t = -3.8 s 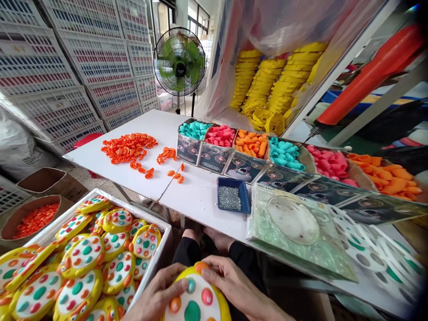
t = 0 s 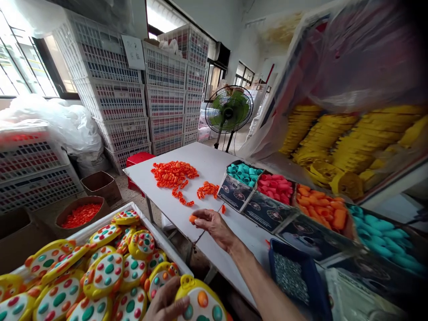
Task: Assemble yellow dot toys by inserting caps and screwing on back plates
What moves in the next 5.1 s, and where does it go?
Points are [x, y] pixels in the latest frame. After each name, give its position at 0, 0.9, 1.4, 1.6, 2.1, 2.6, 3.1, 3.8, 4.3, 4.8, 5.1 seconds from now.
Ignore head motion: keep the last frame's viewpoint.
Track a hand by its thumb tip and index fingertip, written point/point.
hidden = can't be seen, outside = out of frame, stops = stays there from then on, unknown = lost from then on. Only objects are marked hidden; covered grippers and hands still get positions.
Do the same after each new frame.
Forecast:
yellow duck toy with colored dots: [199, 309] outside outside outside outside outside outside outside outside outside outside
orange oval plastic cap: [193, 219] hidden hidden hidden [203, 307] [209, 310] [211, 316] outside [212, 320] outside outside
left hand: [185, 292]/[186, 276] [201, 308]/[204, 288] [201, 316]/[203, 293] outside/[208, 300] outside/[204, 300] outside/[212, 318] outside/[213, 320] outside outside/[209, 320] outside/[204, 305] outside/[206, 305]
right hand: [194, 220]/[192, 215] [199, 302]/[188, 294] [199, 303]/[189, 298] [200, 307]/[192, 302] [205, 317]/[196, 310] outside/[202, 310] outside/[207, 316] outside outside/[210, 309] outside/[215, 310] outside

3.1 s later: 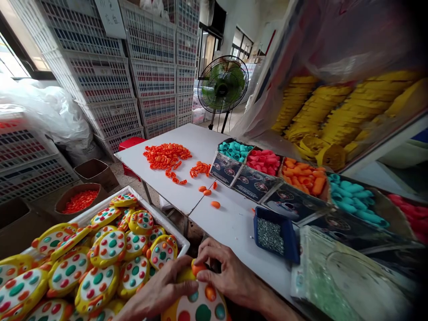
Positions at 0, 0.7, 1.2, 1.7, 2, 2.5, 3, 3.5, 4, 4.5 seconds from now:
yellow duck toy with colored dots: [198, 302] [197, 305] [197, 304] [198, 291] [201, 300] [201, 305] [202, 309] [206, 314] outside outside
orange oval plastic cap: [199, 268] [199, 273] [199, 271] [202, 273] [202, 276] [201, 279] [205, 282] [208, 278] [212, 296] [218, 297]
left hand: [196, 286]/[201, 272] [198, 291]/[199, 274] [198, 290]/[198, 272] [195, 292]/[194, 262] [197, 293]/[196, 262] [201, 298]/[200, 267] [199, 303]/[200, 274] [204, 298]/[202, 278] [211, 310]/[211, 302] outside/[209, 296]
right hand: [199, 275]/[195, 269] [201, 277]/[193, 273] [197, 279]/[197, 264] [200, 283]/[202, 264] [208, 284]/[200, 272] [205, 290]/[200, 279] [202, 290]/[204, 276] [207, 281]/[204, 277] [210, 304]/[206, 294] [217, 305]/[211, 288]

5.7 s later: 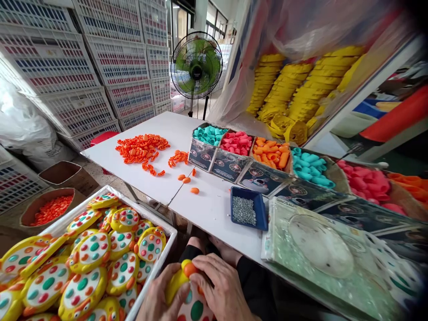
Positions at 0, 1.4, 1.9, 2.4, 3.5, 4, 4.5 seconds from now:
yellow duck toy with colored dots: [192, 300] [197, 299] [195, 300] [196, 280] hidden hidden [176, 260]
orange oval plastic cap: [191, 269] [197, 262] [201, 260] [214, 244] hidden hidden [203, 254]
small orange beak piece: [194, 172] [194, 172] [194, 172] [194, 172] [194, 172] [191, 172] [181, 191]
left hand: [190, 283]/[190, 272] [195, 273]/[196, 267] [193, 262]/[196, 263] [172, 251]/[178, 245] unknown
right hand: [195, 270]/[192, 265] [198, 269]/[193, 264] [204, 264]/[198, 265] [218, 250]/[211, 250] [202, 184]/[195, 175] [186, 171]/[187, 170] [181, 196]/[175, 192]

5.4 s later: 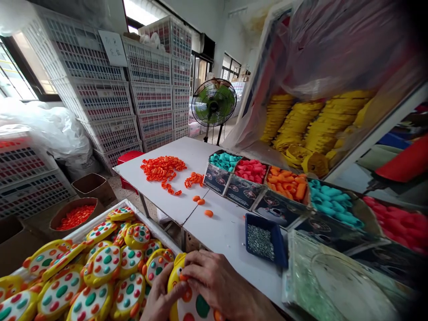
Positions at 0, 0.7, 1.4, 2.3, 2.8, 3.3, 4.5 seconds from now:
yellow duck toy with colored dots: [194, 296] [198, 301] [201, 307] [207, 310] [206, 311] [204, 307] [196, 290]
orange oval plastic cap: hidden hidden hidden outside outside [242, 320] [227, 305]
small orange beak piece: [183, 277] [187, 276] [189, 280] [196, 280] [192, 280] [194, 271] [189, 264]
left hand: [183, 279]/[179, 263] [189, 279]/[186, 263] [191, 287]/[188, 268] [198, 290]/[196, 270] [197, 284]/[194, 269] [193, 270]/[191, 267] [181, 272]/[178, 249]
right hand: [187, 281]/[180, 282] [196, 281]/[185, 278] [194, 279]/[191, 280] [200, 276]/[189, 266] [194, 281]/[188, 267] [195, 262]/[190, 258] [198, 254]/[195, 248]

